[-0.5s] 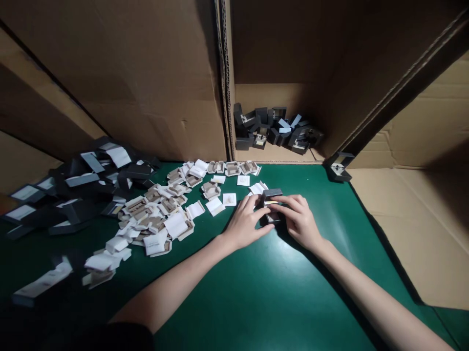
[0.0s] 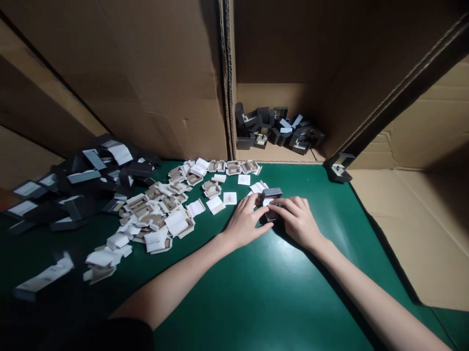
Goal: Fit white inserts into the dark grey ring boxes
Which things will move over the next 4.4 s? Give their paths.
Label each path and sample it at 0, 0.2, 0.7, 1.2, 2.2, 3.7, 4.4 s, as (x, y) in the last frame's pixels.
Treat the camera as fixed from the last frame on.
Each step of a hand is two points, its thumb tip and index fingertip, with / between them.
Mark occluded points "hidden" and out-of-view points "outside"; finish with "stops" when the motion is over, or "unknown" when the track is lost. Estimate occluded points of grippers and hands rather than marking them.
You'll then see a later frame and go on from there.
dark grey ring box: (273, 205) (273, 205) (271, 204) (276, 200) (275, 202) (267, 206) (254, 203)
white folded box liner: (269, 204) (268, 204) (267, 206) (273, 200) (271, 202) (264, 203) (255, 197)
white square card with gold mark: (230, 198) (230, 198) (230, 198) (228, 199) (249, 206) (249, 206) hidden
white square card: (244, 179) (244, 179) (244, 179) (244, 179) (244, 190) (246, 199) hidden
left hand: (271, 223)/(273, 210) (271, 223)/(274, 211) (269, 222)/(270, 208) (249, 207)/(256, 193) (240, 195)/(244, 192) (244, 192)/(244, 188) (236, 188)/(245, 186)
right hand: (283, 213)/(268, 207) (283, 212)/(272, 212) (286, 214)/(270, 212) (287, 213)/(273, 208) (287, 213)/(272, 208) (289, 210)/(279, 206) (259, 209)/(257, 213)

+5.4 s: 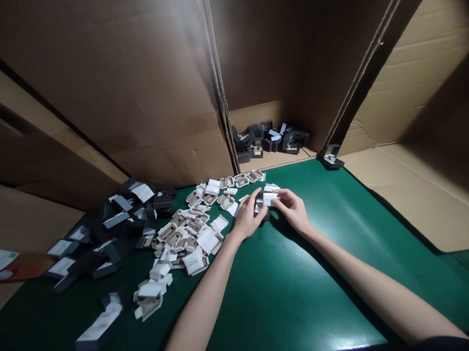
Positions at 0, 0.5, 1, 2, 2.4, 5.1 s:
dark grey ring box: (263, 205) (269, 208) (270, 210) (268, 211) (268, 211) (275, 217)
white folded box liner: (269, 199) (269, 207) (269, 208) (267, 208) (267, 208) (273, 214)
left hand: (265, 207)/(262, 189) (277, 221)/(264, 192) stops
right hand: (274, 200)/(272, 194) (274, 201)/(272, 201) (270, 203)/(271, 192) (273, 204)/(274, 206) (273, 203)/(275, 207) (273, 205)/(268, 202)

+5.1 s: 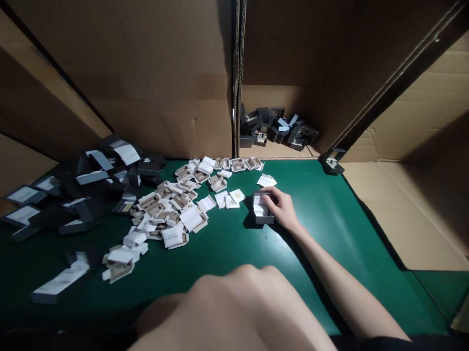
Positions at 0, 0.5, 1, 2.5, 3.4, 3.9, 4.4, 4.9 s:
dark grey ring box: (262, 209) (262, 209) (262, 208) (268, 199) (268, 192) (268, 192) (268, 187) (267, 185)
white folded cardboard insert: (237, 165) (237, 165) (237, 165) (237, 181) (267, 187) (278, 185) (272, 192) (262, 191)
right hand: (264, 196)/(259, 193) (264, 197)/(259, 194) (266, 196)/(261, 191) (274, 195)/(269, 186) (268, 201)/(273, 190) (282, 194)/(280, 188) (275, 200)/(271, 194) (267, 200)/(266, 190)

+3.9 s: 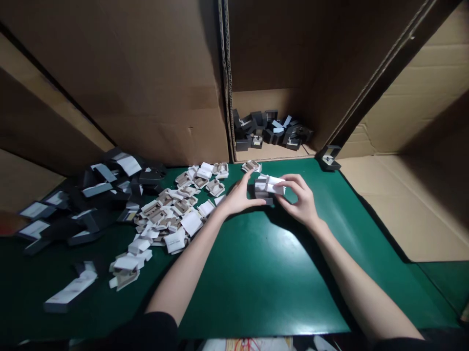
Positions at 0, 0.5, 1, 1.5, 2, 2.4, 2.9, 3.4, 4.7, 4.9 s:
dark grey ring box: (263, 190) (264, 188) (263, 186) (264, 187) (264, 187) (265, 187) (265, 186) (265, 187) (273, 189) (272, 188)
white folded cardboard insert: (273, 185) (269, 193) (260, 192) (260, 193) (261, 193) (261, 193) (270, 192) (261, 194) stops
left hand: (267, 204)/(255, 168) (263, 204)/(259, 173) (259, 201)/(256, 171) (256, 199)/(258, 179) (257, 200)/(257, 179) (258, 200)/(257, 179) (259, 200)/(257, 179) (258, 199)/(259, 180) (265, 199)/(267, 192) (263, 195)/(267, 189)
right hand: (279, 194)/(276, 188) (274, 200)/(269, 195) (265, 201)/(264, 191) (262, 200)/(262, 194) (264, 199)/(263, 193) (263, 200)/(262, 194) (272, 197)/(269, 189) (263, 200)/(260, 191) (276, 199)/(267, 190) (278, 197)/(268, 191)

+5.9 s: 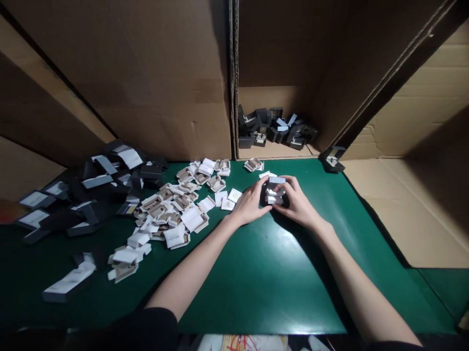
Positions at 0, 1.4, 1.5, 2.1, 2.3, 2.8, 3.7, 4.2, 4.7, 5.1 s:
dark grey ring box: (276, 191) (262, 178) (264, 175) (264, 175) (264, 175) (264, 175) (264, 176) (269, 182) stops
white folded cardboard insert: (274, 197) (274, 195) (277, 193) (280, 187) (275, 190) (272, 188) (278, 183) (274, 190) (272, 191) (269, 191)
left hand: (270, 208)/(270, 177) (269, 192)/(265, 188) (273, 190)/(271, 190) (277, 198)/(276, 180) (272, 198)/(277, 179) (269, 195)/(276, 181) (258, 187)/(264, 181) (266, 197)/(267, 199) (265, 197)/(263, 197) (264, 195)/(265, 189)
right hand: (275, 203)/(275, 191) (270, 205)/(271, 184) (274, 202)/(275, 183) (278, 196)/(279, 181) (274, 199)/(274, 183) (273, 198)/(276, 189) (280, 192)/(279, 187) (274, 196)/(273, 188) (272, 198)/(270, 191) (271, 197)/(270, 189)

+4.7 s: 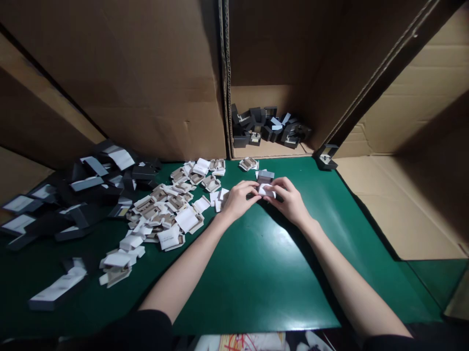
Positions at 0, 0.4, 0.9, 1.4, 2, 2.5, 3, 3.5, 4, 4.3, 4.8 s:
left hand: (260, 196)/(258, 196) (259, 194)/(260, 188) (264, 198)/(261, 191) (258, 197)/(261, 195) (260, 195)/(262, 194) (263, 196)/(263, 193) (263, 195)/(264, 195) (263, 210)/(267, 194) (261, 211)/(268, 199) (265, 214)/(270, 199) (266, 211)/(271, 196)
right hand: (267, 197)/(264, 190) (265, 196)/(265, 188) (270, 193)/(267, 191) (271, 195)/(263, 190) (269, 195)/(267, 195) (270, 193)/(268, 195) (271, 194)/(266, 195) (280, 199)/(265, 192) (291, 197)/(278, 193) (284, 198)/(270, 193) (278, 198)/(265, 192)

